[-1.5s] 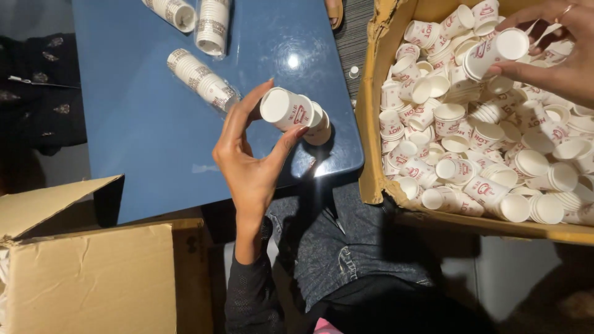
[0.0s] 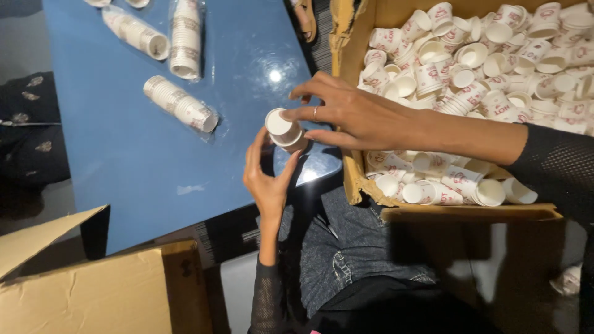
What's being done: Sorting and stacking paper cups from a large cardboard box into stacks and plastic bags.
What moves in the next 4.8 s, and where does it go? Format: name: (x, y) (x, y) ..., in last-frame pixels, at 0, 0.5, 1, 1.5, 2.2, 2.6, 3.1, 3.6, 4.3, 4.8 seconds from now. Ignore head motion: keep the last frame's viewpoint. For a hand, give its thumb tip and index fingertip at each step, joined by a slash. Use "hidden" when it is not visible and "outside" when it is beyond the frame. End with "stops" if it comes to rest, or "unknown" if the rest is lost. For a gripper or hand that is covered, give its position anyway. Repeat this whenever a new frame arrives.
white paper cup with red print: (283, 125) (271, 125) (271, 125) hidden hidden hidden hidden hidden hidden hidden
white paper cup with red print: hidden hidden (412, 82) (273, 104) (280, 133) hidden hidden hidden hidden hidden
white paper cup with red print: hidden hidden hidden (432, 75) (320, 98) (279, 123) (256, 133) (256, 133) hidden hidden
white paper cup with red print: hidden hidden hidden hidden hidden hidden hidden hidden (260, 117) (269, 127)
white paper cup with red print: hidden hidden hidden hidden hidden hidden hidden hidden (410, 97) (281, 108)
left hand: (298, 152)/(269, 131) (360, 108)/(380, 83) (409, 100)/(408, 72) (296, 125)/(270, 88) (297, 147)/(257, 101) (291, 148)/(241, 106) (369, 171)/(390, 156) (382, 155)/(388, 149) (274, 128)/(245, 97) (284, 142)/(248, 107)
right hand: (309, 136)/(286, 113) (428, 82)/(426, 71) (420, 99)/(416, 89) (420, 84)/(433, 71) (309, 137)/(299, 80) (292, 145)/(273, 114) (450, 132)/(446, 121) (436, 148)/(430, 124) (408, 121)/(426, 88) (286, 130)/(284, 93)

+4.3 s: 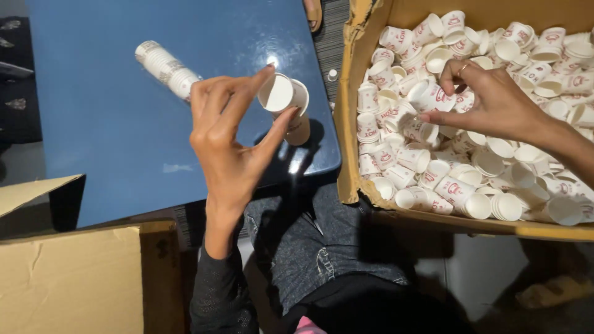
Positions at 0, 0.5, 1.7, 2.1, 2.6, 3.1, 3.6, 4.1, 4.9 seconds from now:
white paper cup with red print: (283, 96) (286, 110) hidden hidden hidden hidden hidden hidden hidden
white paper cup with red print: (432, 97) (306, 90) (280, 113) (280, 113) (280, 113) hidden hidden hidden hidden
white paper cup with red print: hidden hidden hidden (427, 139) (413, 125) (276, 102) (293, 112) (287, 114) hidden
white paper cup with red print: hidden hidden hidden hidden hidden hidden hidden (375, 154) (277, 100)
left hand: (296, 111)/(272, 71) (299, 128)/(267, 85) (398, 163)/(415, 153) (431, 165)/(423, 114) (422, 145)/(407, 105) (292, 111)/(260, 89) (310, 127)/(274, 99) (392, 174)/(367, 135) (294, 101)/(275, 72)
right hand: (426, 122)/(448, 90) (308, 114)/(312, 73) (417, 183)/(437, 173) (423, 145)/(432, 128) (426, 113)/(423, 112) (406, 146)/(391, 122) (376, 158)/(375, 150) (396, 143)/(386, 145) outside

